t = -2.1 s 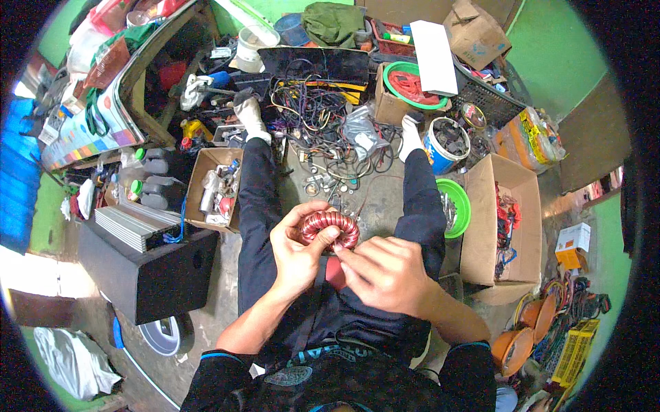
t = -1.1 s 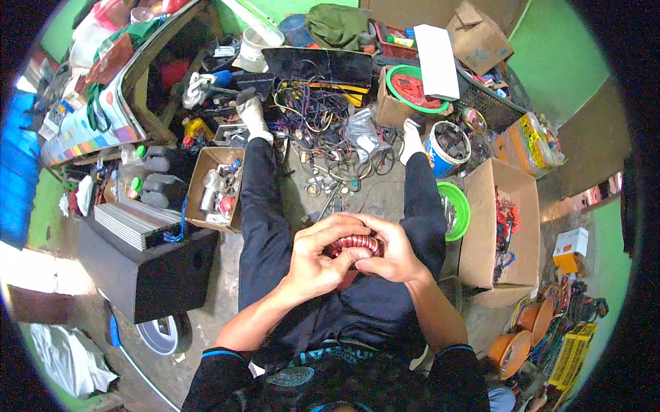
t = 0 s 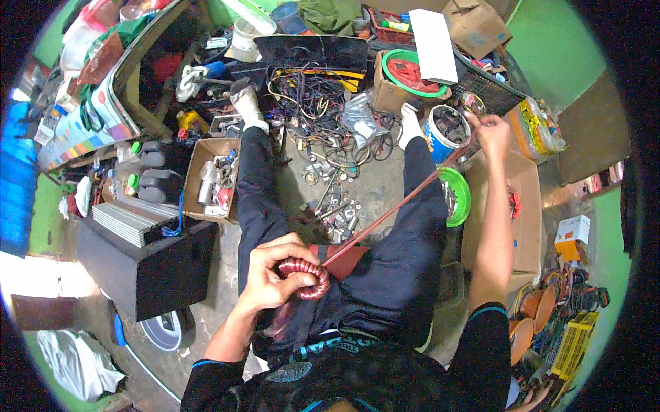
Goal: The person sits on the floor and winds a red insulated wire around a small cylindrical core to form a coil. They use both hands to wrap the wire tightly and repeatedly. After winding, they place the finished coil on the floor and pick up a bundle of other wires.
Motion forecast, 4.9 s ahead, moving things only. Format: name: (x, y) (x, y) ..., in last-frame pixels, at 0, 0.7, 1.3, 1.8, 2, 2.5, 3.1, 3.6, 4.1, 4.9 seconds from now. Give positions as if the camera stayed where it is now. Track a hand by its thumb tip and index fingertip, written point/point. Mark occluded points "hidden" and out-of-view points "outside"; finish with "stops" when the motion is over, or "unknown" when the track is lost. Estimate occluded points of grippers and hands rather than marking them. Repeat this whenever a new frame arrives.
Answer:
copper-wound toroidal core: (303, 278) (322, 256) (329, 240) (334, 238) (329, 241) (333, 231) (345, 228) (347, 260) (316, 266) (329, 259)
red copper wire strand: (397, 208) (336, 232) (367, 201) (358, 217) (358, 217) (352, 266) (361, 254) (368, 245) (413, 202) (350, 228)
left hand: (319, 279)/(316, 260) (339, 257)/(330, 237) (341, 242)/(338, 219) (338, 237)/(335, 216) (341, 238)/(336, 219) (344, 236)/(340, 215) (360, 236)/(349, 215) (359, 261)/(352, 242) (325, 265)/(322, 250) (342, 259)/(337, 241)
right hand: (469, 115)/(485, 125) (346, 235)/(341, 231) (362, 255)/(361, 241) (350, 261)/(353, 250) (346, 261)/(348, 250) (353, 240)/(355, 214) (350, 230)/(353, 204) (375, 261)/(366, 248) (465, 122)/(473, 124) (365, 219)/(354, 204)

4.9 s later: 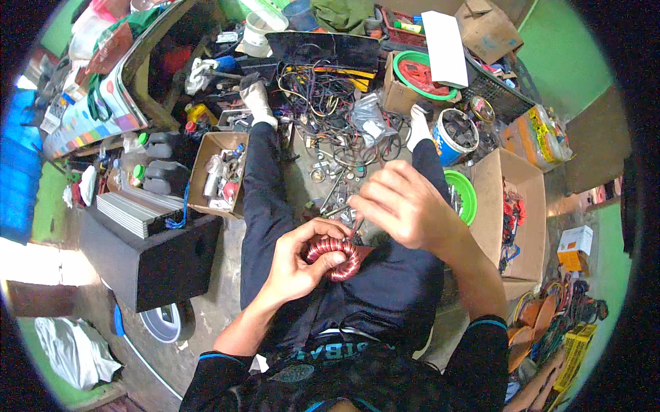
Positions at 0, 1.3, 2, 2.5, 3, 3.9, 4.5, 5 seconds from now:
copper-wound toroidal core: (333, 257) (327, 226) (352, 229) (350, 269) (325, 261) (332, 228) (335, 224) (341, 223)
red copper wire strand: (356, 227) (380, 215) (372, 268) (366, 301) (407, 177) hidden hidden hidden
left hand: (346, 258)/(342, 239) (343, 227)/(332, 203) (359, 232)/(353, 210) (358, 266)/(361, 242) (336, 259)/(336, 243) (337, 228)/(330, 205) (341, 216)/(337, 192) (351, 226)/(347, 203)
right hand: (372, 218)/(362, 202) (346, 258)/(343, 251) (355, 220)/(359, 193) (375, 278)/(355, 256) (453, 88)/(468, 93) (359, 221)/(368, 208) (357, 257)/(354, 237) (345, 239)/(356, 206)

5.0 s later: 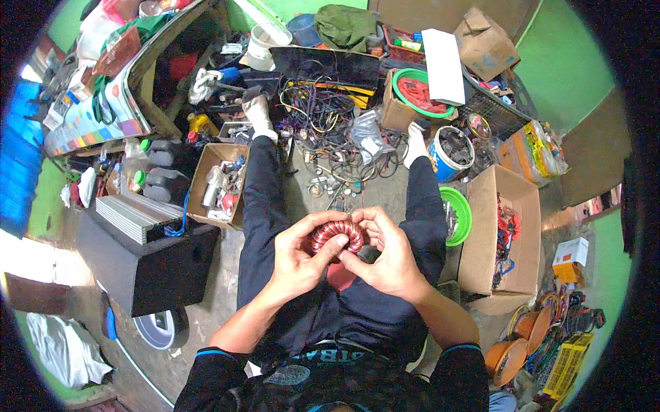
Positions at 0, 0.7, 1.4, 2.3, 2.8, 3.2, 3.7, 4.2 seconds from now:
copper-wound toroidal core: (337, 238) (345, 260) (323, 265) (336, 269) (328, 248) (332, 253) (323, 253) (347, 255)
red copper wire strand: hidden hidden (396, 198) (339, 227) (362, 243) (381, 255) (356, 256) hidden
left hand: (347, 241)/(344, 218) (353, 257)/(350, 238) (335, 267)/(335, 252) (345, 265)/(346, 246) (338, 246)/(332, 227) (336, 245)/(336, 226) (338, 255)/(333, 231) (349, 263)/(351, 239)
right hand: (341, 253)/(352, 222) (361, 274)/(347, 251) (447, 102)/(463, 112) (360, 235)/(357, 222) (361, 273)/(358, 261) (350, 306)/(344, 295) (343, 297)/(340, 285) (344, 259)/(348, 233)

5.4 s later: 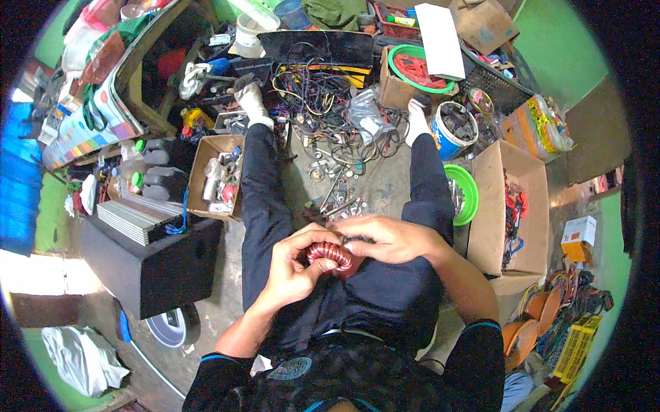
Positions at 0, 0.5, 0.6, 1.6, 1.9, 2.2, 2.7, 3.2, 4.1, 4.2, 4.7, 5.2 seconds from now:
copper-wound toroidal core: (329, 256) (330, 252) (325, 242) (343, 231) (344, 240) (342, 244) (353, 255) (327, 248) (333, 262) (334, 261) (333, 247) (338, 249)
red copper wire strand: hidden hidden hidden hidden hidden hidden (376, 276) (391, 202) hidden hidden hidden hidden
left hand: (336, 262)/(337, 244) (339, 249)/(338, 233) (334, 238)/(333, 224) (349, 232)/(344, 213) (355, 246)/(348, 224) (354, 249)/(350, 227) (361, 255)/(362, 236) (339, 246)/(343, 232) (347, 262)/(345, 240) (350, 261)/(348, 239) (346, 244)/(344, 229) (347, 242)/(347, 230)
right hand: (349, 246)/(337, 237) (355, 238)/(363, 229) (348, 251)/(353, 243) (343, 243)/(350, 216) (345, 242)/(350, 219) (342, 248)/(354, 234) (358, 273)/(358, 250) (433, 142)/(449, 152) (360, 239)/(361, 239) (362, 232)/(363, 229) (361, 259)/(360, 246) (357, 265)/(358, 256)

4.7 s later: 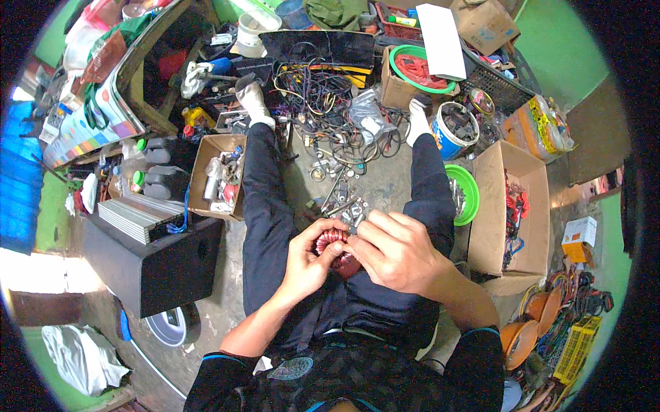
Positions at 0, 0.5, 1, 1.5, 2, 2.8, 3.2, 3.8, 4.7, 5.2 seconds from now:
copper-wound toroidal core: (333, 246) (337, 247) (342, 241) (339, 246) (344, 245) (342, 267) (328, 264) (336, 263) (341, 258) (339, 243)
left hand: (345, 243)/(344, 228) (346, 241)/(347, 229) (347, 237)/(346, 224) (347, 248)/(338, 226) (358, 251)/(347, 231) (354, 270)/(352, 251) (342, 270)/(341, 251) (348, 274)/(347, 252) (350, 256)/(346, 239) (340, 242)/(331, 223)
right hand: (360, 258)/(359, 244) (357, 264)/(358, 255) (360, 266)/(356, 250) (355, 254)/(365, 244) (344, 252)/(353, 227) (367, 269)/(359, 260) (419, 171)/(434, 183) (431, 183)/(431, 151) (366, 253)/(368, 240) (353, 266)/(350, 248)

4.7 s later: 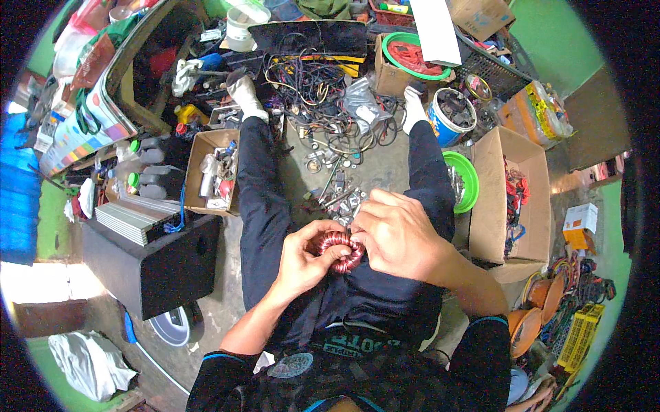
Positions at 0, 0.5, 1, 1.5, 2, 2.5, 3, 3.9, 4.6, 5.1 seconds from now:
copper-wound toroidal core: (339, 251) (336, 235) (335, 237) (339, 240) (338, 248) (337, 266) (325, 245) (338, 246) (328, 229) (332, 230)
red copper wire strand: hidden hidden hidden (353, 279) (361, 259) (367, 242) (394, 197) (362, 219) hidden hidden
left hand: (348, 249)/(343, 232) (338, 234)/(327, 215) (341, 239)/(333, 216) (347, 245)/(341, 217) (348, 244)/(341, 226) (347, 265)/(343, 242) (338, 245)/(329, 224) (347, 244)/(349, 221) (334, 227)/(332, 206) (343, 241)/(337, 217)
right hand: (364, 245)/(366, 232) (351, 259)/(347, 240) (349, 249)/(360, 235) (339, 250)/(356, 225) (335, 256)/(333, 225) (374, 241)/(375, 236) (443, 157)/(450, 135) (367, 227)/(372, 213) (342, 253)/(341, 240) (336, 239)/(354, 209)

